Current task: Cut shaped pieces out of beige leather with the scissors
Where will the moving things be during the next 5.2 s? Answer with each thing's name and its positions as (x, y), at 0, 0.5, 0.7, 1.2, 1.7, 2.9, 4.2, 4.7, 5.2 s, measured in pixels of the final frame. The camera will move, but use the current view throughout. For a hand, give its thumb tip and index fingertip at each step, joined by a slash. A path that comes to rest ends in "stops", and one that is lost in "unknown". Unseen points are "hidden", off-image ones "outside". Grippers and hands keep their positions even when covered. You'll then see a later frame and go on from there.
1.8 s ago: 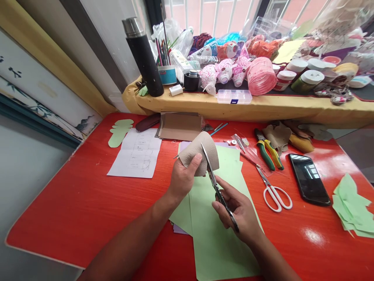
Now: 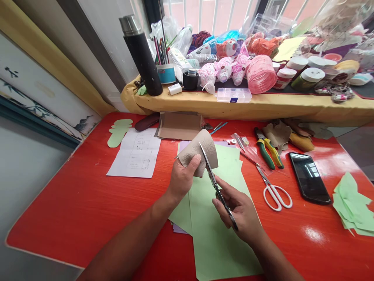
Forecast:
left hand: (203, 154)/(199, 166) (203, 154)/(198, 168) (204, 155)/(198, 170) (204, 154)/(200, 166) (203, 154)/(198, 168) (202, 155)/(197, 169) (175, 138)/(168, 146) (193, 154)/(195, 156) (195, 150)/(195, 162)

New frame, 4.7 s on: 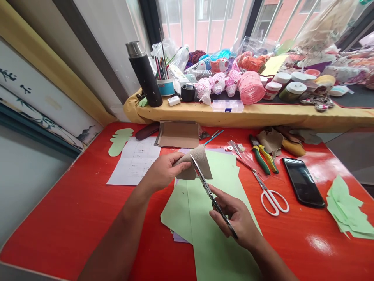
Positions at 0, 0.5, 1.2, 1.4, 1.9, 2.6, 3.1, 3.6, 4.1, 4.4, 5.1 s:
left hand: (192, 161)/(193, 163) (194, 157)/(194, 169) (195, 156)/(197, 157) (194, 155)/(194, 163) (194, 157)/(192, 168) (193, 156)/(191, 151) (192, 155)/(186, 172) (197, 155)/(198, 154) (200, 157)/(201, 155) (199, 158)/(200, 156) (200, 158)/(200, 158)

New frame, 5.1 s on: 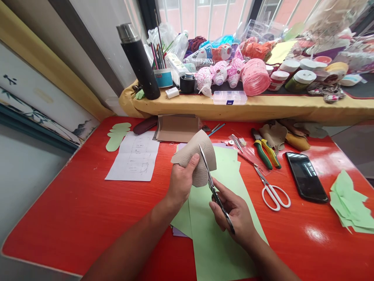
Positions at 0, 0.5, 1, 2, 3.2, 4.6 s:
beige leather piece: (196, 158) (195, 158) (204, 153) (200, 161) (207, 168) (206, 168)
left hand: (199, 153)/(199, 153) (199, 153)/(199, 154) (200, 178)/(190, 187) (194, 147)/(191, 156) (203, 157)/(197, 166) (200, 159)/(194, 168)
right hand: (209, 200)/(207, 178) (208, 200)/(206, 178) (214, 195)/(211, 173) (209, 204)/(206, 176) (210, 204)/(212, 204) (208, 201)/(209, 202)

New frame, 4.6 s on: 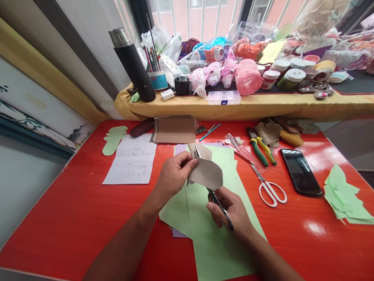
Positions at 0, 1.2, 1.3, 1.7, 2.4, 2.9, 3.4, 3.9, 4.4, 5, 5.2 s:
beige leather piece: (203, 168) (206, 167) (206, 167) (204, 167) (202, 168) (201, 169) (201, 169) (198, 169) (197, 169) (195, 171) (194, 170)
right hand: (206, 200)/(207, 201) (204, 197)/(204, 196) (205, 196)/(202, 189) (204, 198)/(208, 201) (205, 197)/(201, 188) (205, 198)/(201, 185) (206, 198)/(201, 188) (206, 199)/(201, 184) (205, 199)/(200, 182) stops

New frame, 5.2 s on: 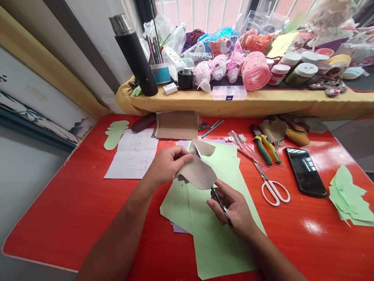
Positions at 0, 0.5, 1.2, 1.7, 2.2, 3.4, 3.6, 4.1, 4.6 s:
beige leather piece: (196, 167) (202, 154) (190, 146) (196, 150) (187, 147) (187, 152) (190, 155) stops
left hand: (196, 154)/(191, 162) (207, 178)/(201, 186) (189, 144)/(191, 140) (186, 141)/(197, 148) (191, 147)/(188, 145) (197, 149)/(191, 145) (198, 151)/(196, 151) (200, 151)/(199, 156) (202, 152)/(201, 157)
right hand: (206, 196)/(202, 177) (212, 194)/(210, 171) (210, 198)/(208, 174) (209, 199)/(208, 174) (207, 202)/(205, 175) (207, 204)/(205, 175) (209, 205)/(204, 174) (208, 203)/(204, 174) (208, 200)/(205, 175)

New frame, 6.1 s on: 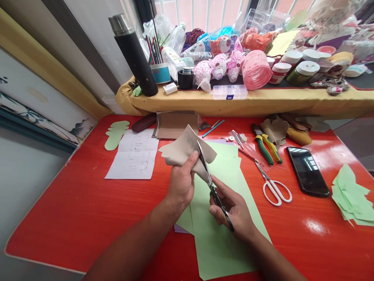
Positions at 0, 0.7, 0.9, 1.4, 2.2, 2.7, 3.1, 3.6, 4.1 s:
left hand: (199, 150)/(194, 145) (199, 151)/(194, 147) (199, 150)/(194, 146) (200, 151)/(194, 146) (200, 152)/(197, 151) (201, 154)/(198, 157) (201, 153)/(194, 147) stops

